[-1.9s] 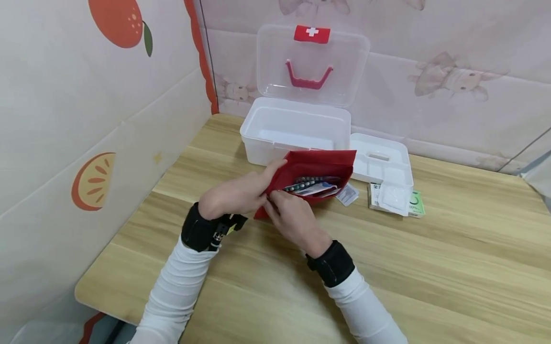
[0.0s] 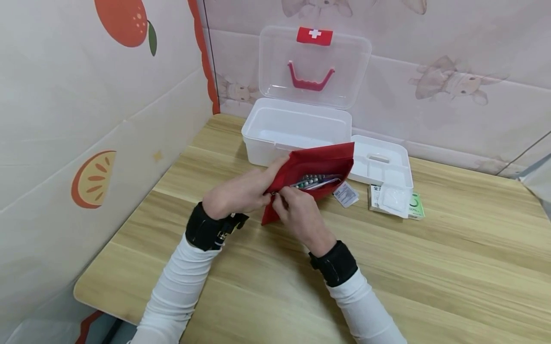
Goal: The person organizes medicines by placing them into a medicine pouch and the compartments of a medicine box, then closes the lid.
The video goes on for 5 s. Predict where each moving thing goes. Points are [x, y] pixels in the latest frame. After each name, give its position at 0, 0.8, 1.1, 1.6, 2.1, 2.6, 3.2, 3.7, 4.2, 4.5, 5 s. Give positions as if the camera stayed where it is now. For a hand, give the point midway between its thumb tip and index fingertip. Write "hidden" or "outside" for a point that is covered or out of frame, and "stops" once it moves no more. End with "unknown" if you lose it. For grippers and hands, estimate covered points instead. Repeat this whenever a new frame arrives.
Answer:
left hand: [278, 178] [282, 179] [277, 192] [275, 196] [274, 198] [272, 199] [273, 198] [281, 187] [283, 187] [283, 189] [285, 191]
right hand: [273, 198] [277, 195] [277, 195] [283, 197] [287, 196] [292, 194] [297, 191] [287, 192] [283, 193] [284, 195] [288, 192]

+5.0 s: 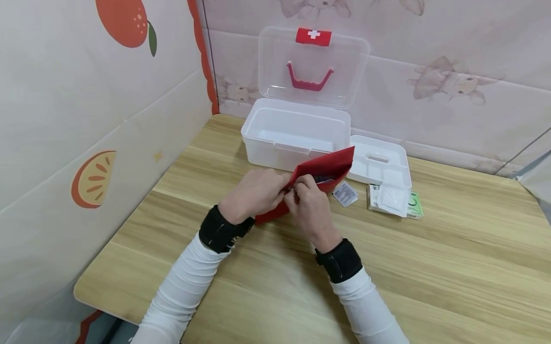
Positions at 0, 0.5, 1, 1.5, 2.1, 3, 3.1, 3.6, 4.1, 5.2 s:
red zippered medicine pouch: [307, 174] [307, 174] [304, 175] [301, 179] [299, 181] [301, 185] stops
right hand: [288, 191] [291, 190] [293, 188] [294, 186] [296, 184] [309, 183] [310, 182] [314, 181] [323, 180] [331, 174]

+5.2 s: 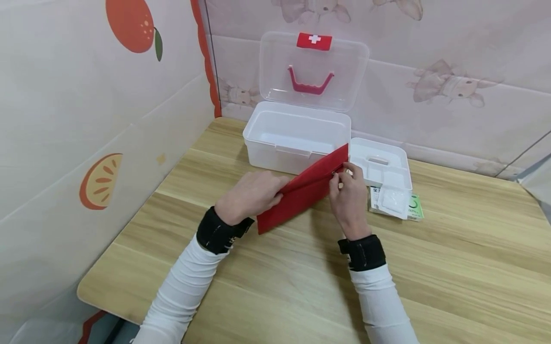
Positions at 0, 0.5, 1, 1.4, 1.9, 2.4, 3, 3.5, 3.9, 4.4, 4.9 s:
left hand: [280, 193] [281, 190] [277, 187] [276, 187] [274, 188] [275, 191] [274, 190] [274, 191] [274, 191] [272, 188] [271, 185]
right hand: [332, 175] [335, 175] [337, 173] [339, 178] [341, 183] [347, 187] [351, 183] [356, 184] stops

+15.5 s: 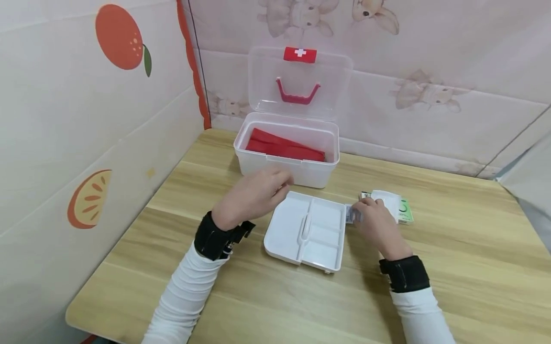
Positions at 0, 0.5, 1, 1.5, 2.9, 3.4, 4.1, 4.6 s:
white compartment tray: [306, 230] [306, 230] [306, 230] [306, 230] [307, 219] stops
small printed sachets: [352, 214] [354, 213] [355, 209] [329, 222] [319, 238] stops
left hand: [287, 190] [291, 192] [296, 195] [317, 212] [301, 234] [301, 236] [304, 225] [300, 217]
right hand: [351, 214] [350, 213] [353, 208] [330, 222] [318, 236] [316, 237] [333, 227] [379, 212]

